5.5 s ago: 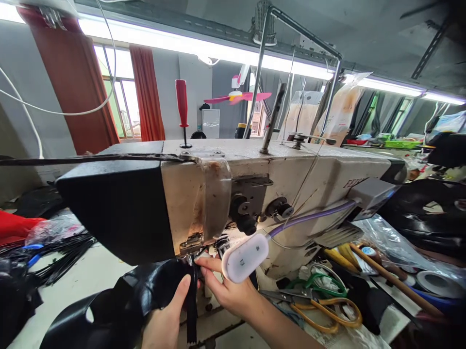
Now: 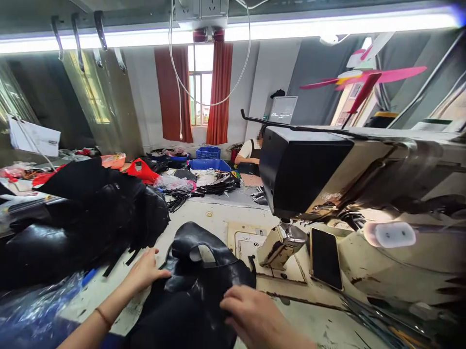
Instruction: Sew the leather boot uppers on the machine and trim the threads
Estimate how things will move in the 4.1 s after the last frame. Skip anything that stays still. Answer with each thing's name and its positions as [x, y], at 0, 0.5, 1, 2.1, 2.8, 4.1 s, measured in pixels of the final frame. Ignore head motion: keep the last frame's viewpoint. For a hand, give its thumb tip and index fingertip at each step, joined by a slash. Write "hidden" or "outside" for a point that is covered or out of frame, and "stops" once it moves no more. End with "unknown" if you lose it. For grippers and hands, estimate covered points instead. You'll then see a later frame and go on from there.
black leather boot upper: [195, 286] [194, 291] [228, 322] [287, 294] [276, 306] [191, 260]
left hand: [168, 274]/[158, 254] [190, 264]/[183, 245] [199, 270]/[197, 269] [294, 276]/[277, 261] [282, 288]/[271, 280] [190, 344]/[209, 322]
right hand: [228, 321]/[220, 316] [189, 253]/[181, 253] [268, 291]/[239, 289] [303, 295]/[300, 286] [292, 297]/[283, 287] [219, 317]/[216, 326]

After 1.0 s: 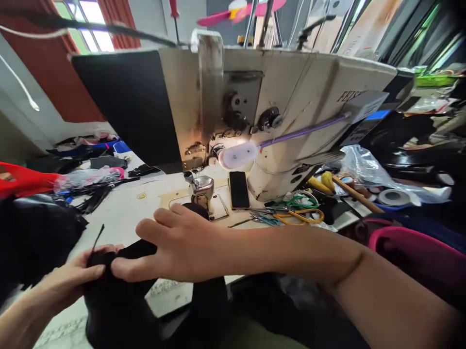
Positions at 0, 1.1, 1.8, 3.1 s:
black leather boot upper: [135, 291] [191, 236] [185, 249] [71, 263]
left hand: [106, 262]/[113, 259] [191, 219]/[184, 213] [186, 233]/[185, 230] [99, 335]/[122, 301]
right hand: [145, 250]/[118, 264] [207, 228]/[206, 222] [199, 235]/[194, 231] [91, 307]/[106, 309]

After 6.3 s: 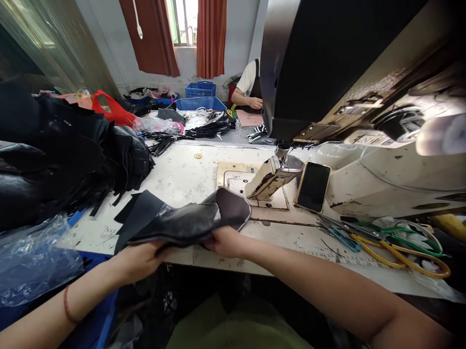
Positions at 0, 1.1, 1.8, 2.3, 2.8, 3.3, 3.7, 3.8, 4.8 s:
black leather boot upper: [182, 223] [188, 204] [189, 211] [192, 214] [196, 218] stops
left hand: [168, 246]/[177, 241] [192, 195]/[176, 193] [195, 193]/[184, 190] [200, 196]/[188, 194] [206, 198]/[194, 198] [208, 195]/[197, 197] [203, 196]/[195, 197] [205, 196]/[196, 197] [209, 199]/[198, 198]
right hand: [196, 242]/[189, 231] [219, 189]/[209, 193] [208, 188]/[201, 190] [211, 194]/[202, 196] [212, 196]/[203, 195] [213, 192]/[201, 193] [222, 196]/[211, 196] [221, 197]/[210, 197] [218, 199]/[206, 201]

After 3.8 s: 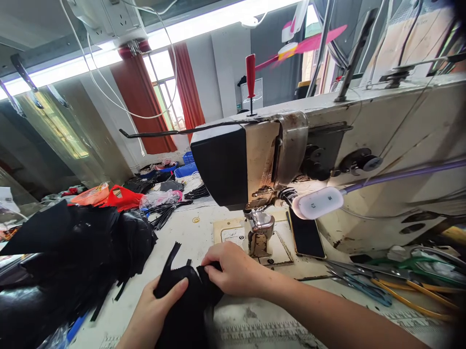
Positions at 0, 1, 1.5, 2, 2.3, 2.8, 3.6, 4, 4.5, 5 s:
black leather boot upper: [186, 305] [186, 306] [187, 308] [188, 306] [187, 305] [188, 307] [196, 335] outside [194, 328] [195, 339]
left hand: [191, 275]/[188, 275] [194, 278]/[189, 276] [193, 280]/[188, 275] [193, 279]/[188, 276] [192, 279]/[186, 276] [193, 280]/[188, 275] [187, 297]/[192, 255] [186, 304]/[193, 297] [181, 319]/[170, 327] [185, 328]/[173, 339]
right hand: [209, 271]/[200, 272] [205, 274]/[196, 278] [205, 280]/[197, 280] [207, 278]/[195, 279] [206, 272]/[196, 273] [205, 278]/[196, 282] [197, 295]/[197, 298] [189, 294]/[180, 297] [215, 341]/[208, 337] outside/[214, 347]

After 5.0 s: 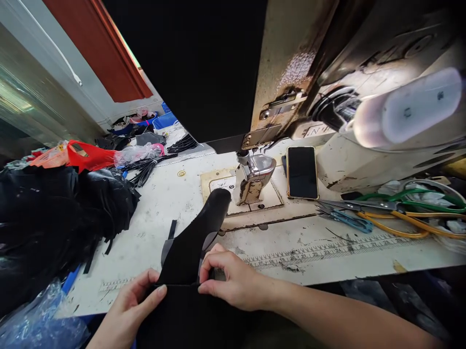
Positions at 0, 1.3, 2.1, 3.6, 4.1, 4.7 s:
black leather boot upper: [183, 286] [184, 297] [189, 299] [189, 311] stops
left hand: [171, 282]/[161, 289] [172, 300]/[175, 298] [176, 295]/[167, 308] [182, 309]/[185, 303] [189, 301]/[190, 304] [189, 308]/[188, 308]
right hand: [199, 293]/[203, 289] [204, 292]/[208, 284] [210, 298]/[214, 301] [206, 312]/[209, 307] [209, 309]/[210, 316] [203, 302]/[203, 300]

